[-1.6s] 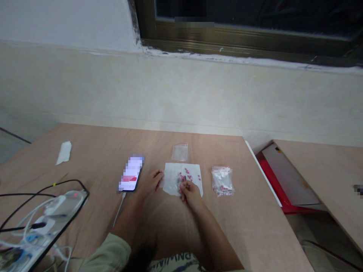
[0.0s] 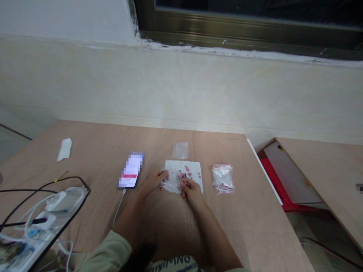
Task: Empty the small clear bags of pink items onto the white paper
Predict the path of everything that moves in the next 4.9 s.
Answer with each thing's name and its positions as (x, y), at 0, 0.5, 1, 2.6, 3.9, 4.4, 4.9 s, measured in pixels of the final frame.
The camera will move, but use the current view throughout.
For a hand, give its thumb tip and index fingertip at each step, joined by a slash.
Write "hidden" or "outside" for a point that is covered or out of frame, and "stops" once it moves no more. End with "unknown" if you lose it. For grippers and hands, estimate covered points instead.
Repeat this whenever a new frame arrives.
small clear zip bag: (172, 181) (173, 181) (174, 180) (176, 193) (178, 151) stops
small clear zip bag: hidden hidden hidden hidden hidden (222, 173) (220, 185)
right hand: (181, 182)/(180, 182) (180, 183)/(181, 181) (180, 182)/(179, 176) (179, 184)/(180, 186) (181, 149)/(182, 152) (219, 180)/(220, 177) (228, 183)/(225, 182)

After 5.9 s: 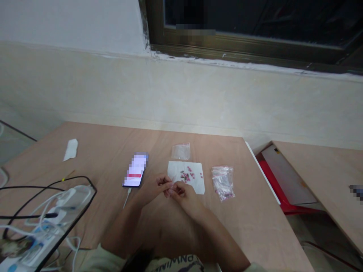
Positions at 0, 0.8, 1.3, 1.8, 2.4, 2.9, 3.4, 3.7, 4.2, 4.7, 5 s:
small clear zip bag: (173, 189) (176, 189) (177, 186) (174, 182) (171, 179) (174, 178) (176, 177) (175, 178) (175, 178) (172, 178) (180, 182)
left hand: (173, 184)/(170, 188) (175, 183)/(176, 179) (174, 187)/(175, 175) (165, 180)/(162, 185) (164, 180)/(161, 181) (167, 174)/(164, 178) (170, 174)/(165, 183) (169, 177)/(165, 186) (170, 175)/(166, 184) (167, 184)/(166, 192) (166, 177)/(167, 180)
right hand: (169, 190)/(169, 195) (173, 187)/(174, 194) (176, 184)/(174, 186) (183, 178)/(185, 180) (181, 181)/(182, 186) (182, 180)/(182, 183) (181, 182)/(179, 179) (182, 180)/(179, 179) (179, 182)/(176, 178) (181, 180)/(181, 180) (185, 180)/(187, 183)

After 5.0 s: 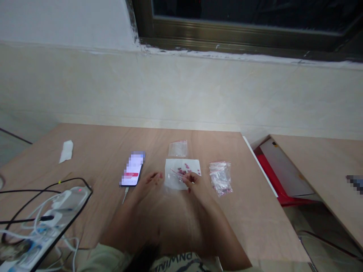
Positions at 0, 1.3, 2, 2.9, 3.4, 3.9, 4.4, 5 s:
small clear zip bag: (175, 180) (175, 194) (175, 177) (178, 150) stops
small clear zip bag: hidden hidden hidden (219, 175) (183, 182) (171, 182) (170, 191) (170, 190)
left hand: (162, 175)/(164, 178) (172, 181)/(174, 187) unknown
right hand: (182, 178)/(184, 180) (177, 181)/(181, 185) (178, 171)/(180, 177) (221, 180)/(219, 177) (194, 178)/(189, 177) (172, 181)/(173, 189) (172, 186)/(174, 194) (174, 187)/(176, 194)

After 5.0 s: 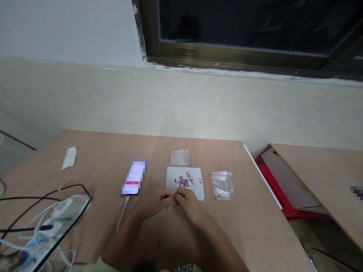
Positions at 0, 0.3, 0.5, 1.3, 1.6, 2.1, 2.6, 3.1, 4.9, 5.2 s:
small clear zip bag: (172, 199) (174, 197) (175, 196) (170, 190) (170, 189) (171, 187) (171, 188) (172, 189) (174, 200) (181, 178)
right hand: (176, 195)/(178, 203) (176, 199)/(177, 203) (176, 199)/(174, 199) (178, 192)/(180, 197) (180, 191)/(182, 196) (181, 189)/(181, 192) (181, 192)/(181, 186) (183, 187)/(184, 190) (179, 198)/(180, 202) (184, 173)/(186, 180)

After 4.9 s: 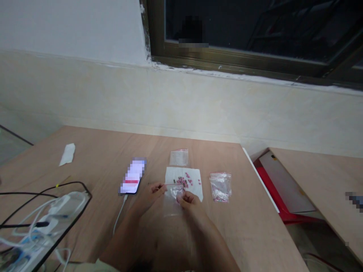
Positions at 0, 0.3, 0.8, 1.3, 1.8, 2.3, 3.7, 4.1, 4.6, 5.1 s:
small clear zip bag: (173, 200) (180, 178) (179, 158) stops
small clear zip bag: hidden hidden (220, 183) (219, 183) (188, 191) (174, 191) (171, 190) (169, 190) (170, 186) (172, 187)
left hand: (167, 187)/(168, 191) (159, 187)/(160, 193) (159, 188)/(159, 194) (159, 189)/(160, 195) (170, 191)/(172, 188) (172, 194)/(166, 196) (164, 190)/(161, 193) (162, 187)/(161, 189) (164, 185)/(161, 188) (165, 183)/(164, 190)
right hand: (178, 198)/(179, 203) (184, 174)/(185, 180) (210, 182)/(214, 177) (220, 194)/(217, 191) (198, 191)/(198, 194) (179, 188)/(180, 190) (181, 186)/(182, 188) (178, 190)/(180, 197) (179, 188)/(180, 194) (180, 188)/(181, 194)

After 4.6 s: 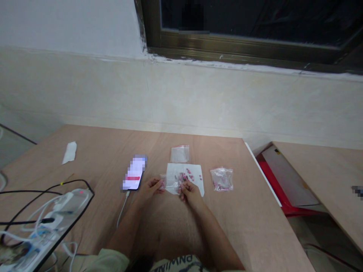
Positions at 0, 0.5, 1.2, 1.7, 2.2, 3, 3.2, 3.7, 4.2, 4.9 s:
small clear zip bag: (171, 183) (172, 183) (173, 182) (172, 183) (171, 183) (175, 201) (176, 198) (177, 196) (178, 184) (179, 154)
left hand: (165, 181)/(162, 184) (166, 180)/(166, 187) (166, 174)/(166, 180) (169, 178)/(167, 184) (168, 178)/(166, 183) (174, 186)/(174, 191) (175, 183)/(175, 187) (171, 182)/(171, 186) (164, 178)/(167, 181) (161, 181)/(161, 186)

